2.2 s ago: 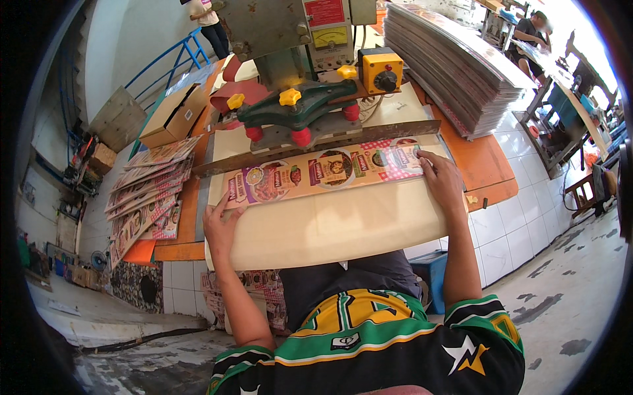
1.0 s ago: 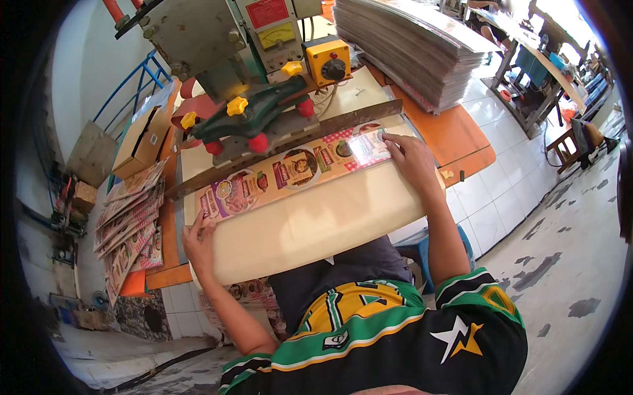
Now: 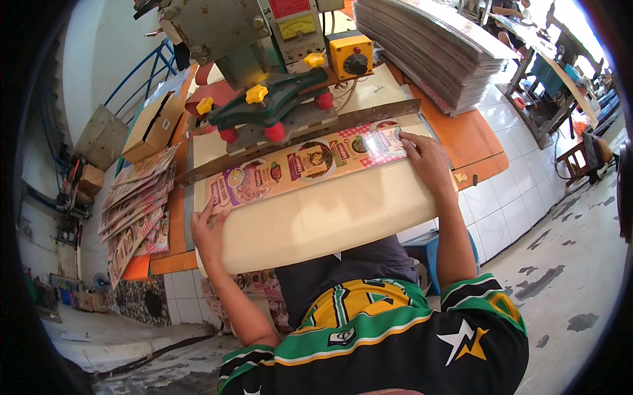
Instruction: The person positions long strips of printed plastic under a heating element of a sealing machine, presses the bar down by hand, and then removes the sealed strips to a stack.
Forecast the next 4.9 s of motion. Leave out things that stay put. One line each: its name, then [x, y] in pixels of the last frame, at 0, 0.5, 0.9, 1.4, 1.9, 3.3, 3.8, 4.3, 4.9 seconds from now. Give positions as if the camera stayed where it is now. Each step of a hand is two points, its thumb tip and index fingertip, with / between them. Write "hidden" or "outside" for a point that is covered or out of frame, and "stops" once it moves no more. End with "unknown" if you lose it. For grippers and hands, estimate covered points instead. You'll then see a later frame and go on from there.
left hand: [227, 212]/[212, 198] [227, 212]/[212, 198] [227, 212]/[212, 198] [226, 212]/[211, 198] [211, 190]/[210, 181] [212, 192]/[209, 178] [212, 193]/[210, 178] [212, 193]/[210, 179] [205, 194]/[197, 184]
right hand: [406, 142]/[404, 136] [407, 143]/[404, 136] [407, 143]/[404, 136] [407, 143]/[404, 137] [401, 135]/[399, 126] [399, 133]/[397, 124] [400, 135]/[398, 126] [400, 135]/[399, 125] [402, 134]/[408, 116]

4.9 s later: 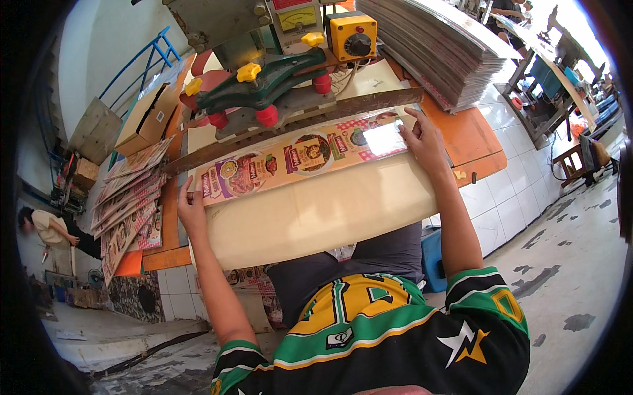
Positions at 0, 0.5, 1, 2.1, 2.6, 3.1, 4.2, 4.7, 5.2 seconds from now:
left hand: [198, 187]/[191, 177] [201, 190]/[194, 177] [192, 192]/[191, 180] [179, 193]/[164, 183] [177, 193]/[162, 185] [174, 196]/[173, 190] [168, 203]/[175, 192] [166, 205]/[174, 193] [162, 206]/[164, 190]
right hand: [401, 129]/[407, 111] [404, 128]/[408, 109] [410, 127]/[410, 108] [419, 127]/[411, 125] [420, 128]/[416, 129] [418, 124]/[415, 130] [429, 122]/[426, 137] [406, 137]/[407, 135] [403, 138]/[405, 134]

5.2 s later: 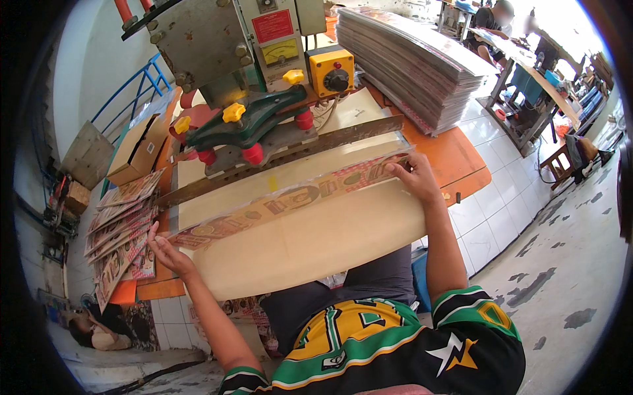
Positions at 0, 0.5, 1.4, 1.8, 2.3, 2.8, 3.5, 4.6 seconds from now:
left hand: [155, 239]/[156, 222] [155, 241]/[162, 225] [157, 237]/[167, 224] [157, 233]/[171, 223] [155, 234]/[162, 222] [156, 236]/[170, 226] stops
right hand: [386, 166]/[388, 162] [386, 166]/[389, 161] [387, 165]/[389, 161] [387, 162]/[388, 160] [388, 159]/[391, 155] [391, 156]/[392, 157] stops

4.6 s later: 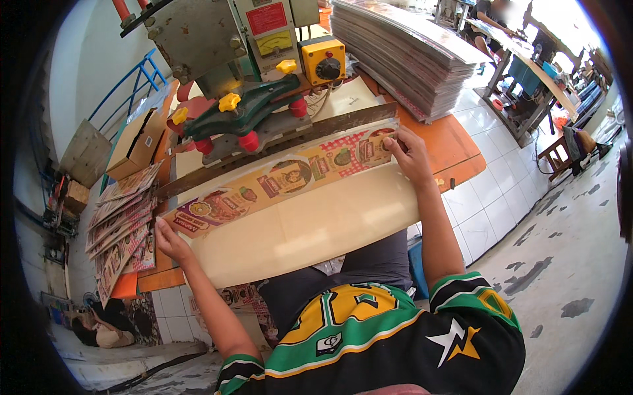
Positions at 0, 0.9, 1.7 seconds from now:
right hand: [385, 140]/[392, 144] [404, 130]/[399, 129] [383, 141]/[387, 137]

